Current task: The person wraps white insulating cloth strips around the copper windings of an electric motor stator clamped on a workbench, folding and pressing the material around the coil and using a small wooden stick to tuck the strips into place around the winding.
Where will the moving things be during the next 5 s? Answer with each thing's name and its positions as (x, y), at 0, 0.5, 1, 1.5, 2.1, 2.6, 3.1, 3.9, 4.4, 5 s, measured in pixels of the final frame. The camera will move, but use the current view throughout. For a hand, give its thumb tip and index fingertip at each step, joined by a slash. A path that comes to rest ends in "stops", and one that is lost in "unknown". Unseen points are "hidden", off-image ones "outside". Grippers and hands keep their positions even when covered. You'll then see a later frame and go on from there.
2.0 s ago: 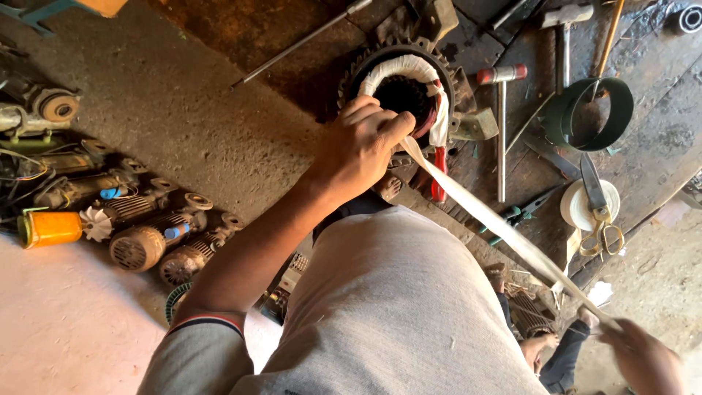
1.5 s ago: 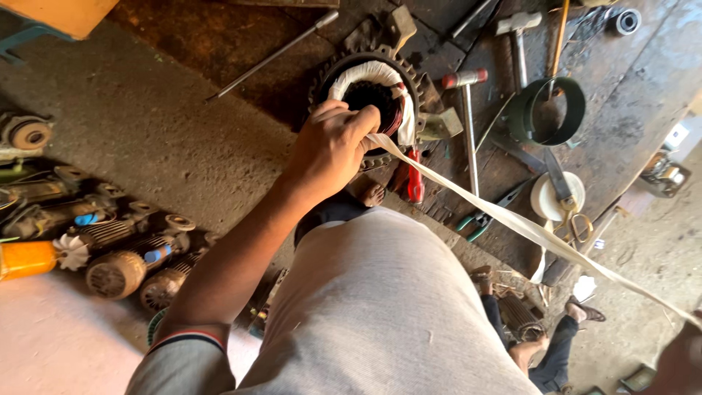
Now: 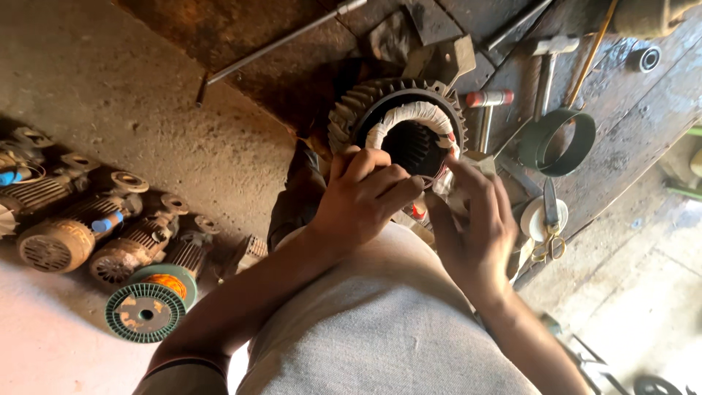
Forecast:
white cloth tape strip: (441, 187) (463, 162) (473, 127) (451, 145) (471, 121) (474, 132) (482, 123) (474, 128) (470, 139) (418, 194)
left hand: (414, 190)/(420, 185) (409, 193)/(410, 192) (402, 187)/(400, 201) (402, 186)/(406, 198) (403, 187)/(405, 200) (405, 189)/(404, 201) (406, 189)/(404, 201) (390, 212)/(392, 209) (396, 194)/(396, 193) (414, 190)/(404, 190)
right hand: (437, 204)/(449, 181) (501, 190)/(494, 172) (447, 171)/(432, 147) (424, 156)/(416, 132) (434, 145)/(424, 137) (450, 180)/(423, 155) (426, 182)/(408, 159) (407, 183)/(397, 164) (396, 162)/(400, 171) (410, 151)/(411, 152)

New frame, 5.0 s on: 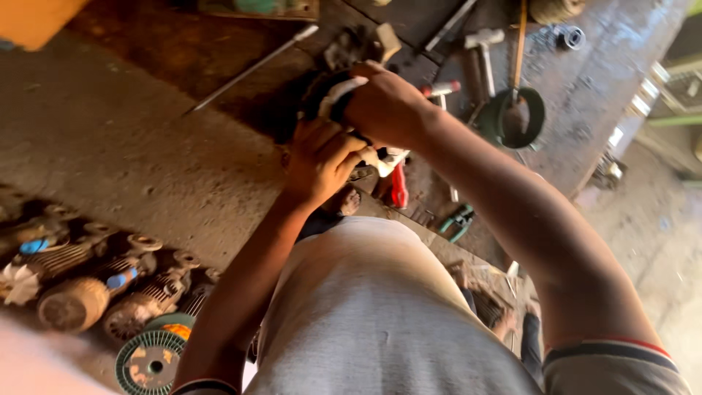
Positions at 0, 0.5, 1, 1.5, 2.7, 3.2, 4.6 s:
white cloth tape strip: (378, 160) (401, 109) (385, 140) (408, 204) (425, 194) (427, 193) (393, 186)
left hand: (369, 151)/(357, 149) (357, 143)/(360, 133) (374, 143)/(360, 136) (377, 150)/(367, 145) (382, 140)/(383, 116) (372, 149)/(363, 133) (365, 166)/(361, 157)
right hand: (367, 128)/(368, 129) (368, 167)/(378, 161) (395, 175)/(387, 181) (508, 307)/(500, 294) (498, 203)/(483, 199) (457, 229)/(452, 240) (421, 247)/(427, 252)

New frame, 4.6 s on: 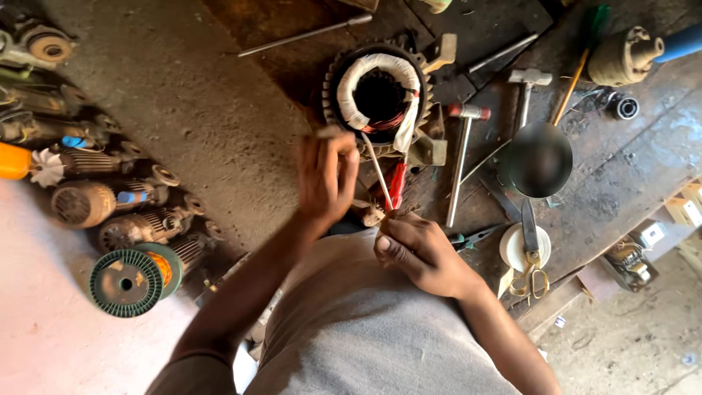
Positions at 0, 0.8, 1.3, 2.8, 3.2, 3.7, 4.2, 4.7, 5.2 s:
white cloth tape strip: (377, 173) (359, 156) (362, 160) (349, 166) (347, 164) (349, 166) (349, 157) (354, 194) (361, 194)
red-tipped mallet with steel handle: (464, 138) (467, 127) (413, 146) (435, 106) (392, 108) (462, 103) (444, 118) stops
left hand: (359, 147)/(359, 139) (336, 139)/(344, 165) (344, 148)/(341, 173) (334, 152)/(328, 180) (333, 150)/(330, 178) (334, 152)/(332, 177) (338, 142)/(334, 166) (340, 152)/(342, 158) (339, 188)/(342, 183)
right hand: (382, 239)/(389, 251) (466, 152)/(473, 127) (428, 188)/(422, 161) (441, 177)/(430, 146) (423, 146)/(408, 114) (470, 143)/(471, 116) (460, 122)/(446, 115) (400, 182)/(413, 160) (404, 171)/(378, 177)

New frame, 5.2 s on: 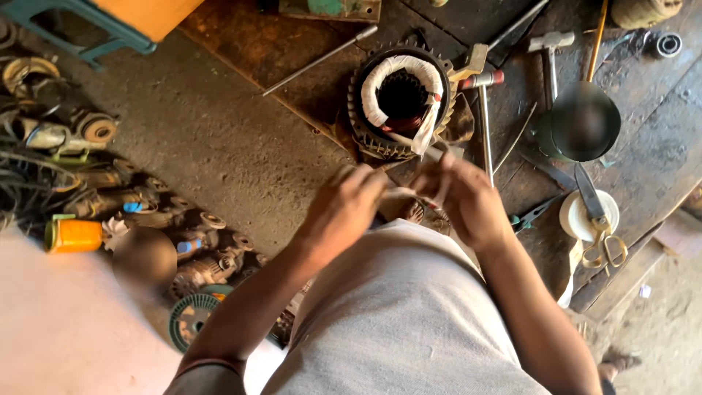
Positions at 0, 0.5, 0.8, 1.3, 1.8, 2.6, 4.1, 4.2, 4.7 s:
white cloth tape strip: (408, 192) (385, 193) (378, 191) (371, 185) (371, 188) (404, 131) (386, 158) (391, 156) (406, 127)
left hand: (384, 191)/(386, 186) (374, 188)/(385, 178) (369, 182)/(377, 176) (361, 153)/(366, 149) (363, 169)/(371, 163) (386, 129)/(391, 112) (369, 147)/(378, 138) (372, 144)/(380, 135) (387, 133)/(393, 113)
right hand: (447, 160)/(422, 172) (383, 205)/(384, 190) (383, 176)/(381, 158) (372, 173)/(377, 160) (373, 170)/(375, 159) (403, 129)/(415, 122) (396, 170)/(389, 156) (404, 164)/(400, 148) (398, 136)/(417, 134)

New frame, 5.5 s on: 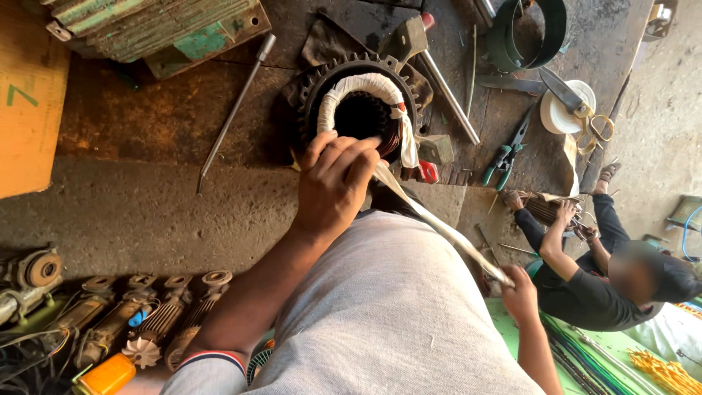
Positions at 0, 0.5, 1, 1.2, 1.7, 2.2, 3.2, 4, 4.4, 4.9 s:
white cloth tape strip: (441, 226) (460, 200) (441, 177) (414, 175) (393, 173) (388, 159) (401, 114) (409, 177) (402, 202) (407, 177)
left hand: (377, 159)/(374, 156) (389, 164)/(375, 163) (375, 155)/(374, 152) (378, 154)/(374, 154) (381, 151)/(377, 143) (381, 141)/(381, 132) (377, 144)/(374, 138) (394, 132)/(374, 131) (391, 132)/(375, 122) (386, 146)/(370, 140)
right hand: (499, 267)/(499, 255) (540, 230)/(541, 205) (506, 148)/(507, 130) (453, 107)/(449, 93) (397, 121)/(380, 117) (377, 183)/(398, 150) (400, 200)/(397, 195) (406, 196)/(423, 177) (415, 230)/(420, 240) (451, 199)/(439, 214)

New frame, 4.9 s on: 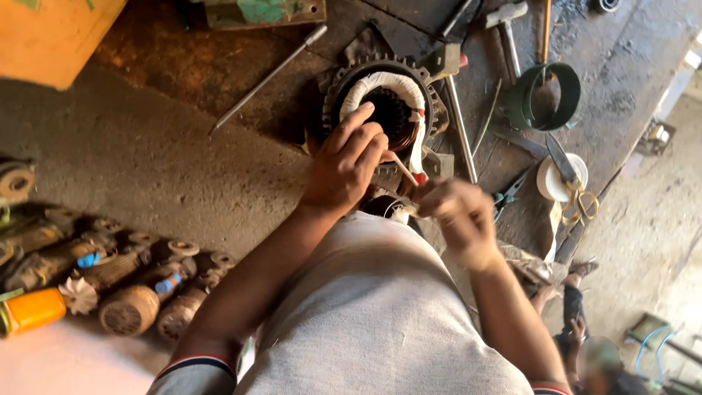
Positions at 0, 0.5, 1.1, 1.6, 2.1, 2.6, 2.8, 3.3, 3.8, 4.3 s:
white cloth tape strip: (406, 176) (433, 216) (424, 189) (421, 186) (429, 177) (420, 133) (419, 129) (416, 124) (462, 199) (467, 200)
left hand: (395, 150)/(382, 139) (392, 165)/(395, 156) (415, 189)/(418, 178) (393, 164)/(386, 156) (397, 168)/(394, 161) (377, 131)/(367, 122) (406, 141)/(380, 127) (393, 142)/(379, 128) (401, 133)/(394, 138) (380, 131)/(374, 132)
right hand: (439, 205)/(424, 219) (449, 266)/(446, 250) (417, 170)/(410, 161) (410, 171)/(416, 161) (415, 162)/(416, 157) (402, 128)/(415, 121) (400, 128)/(413, 116) (400, 119)/(412, 109) (514, 258)/(504, 244) (569, 271)/(570, 257)

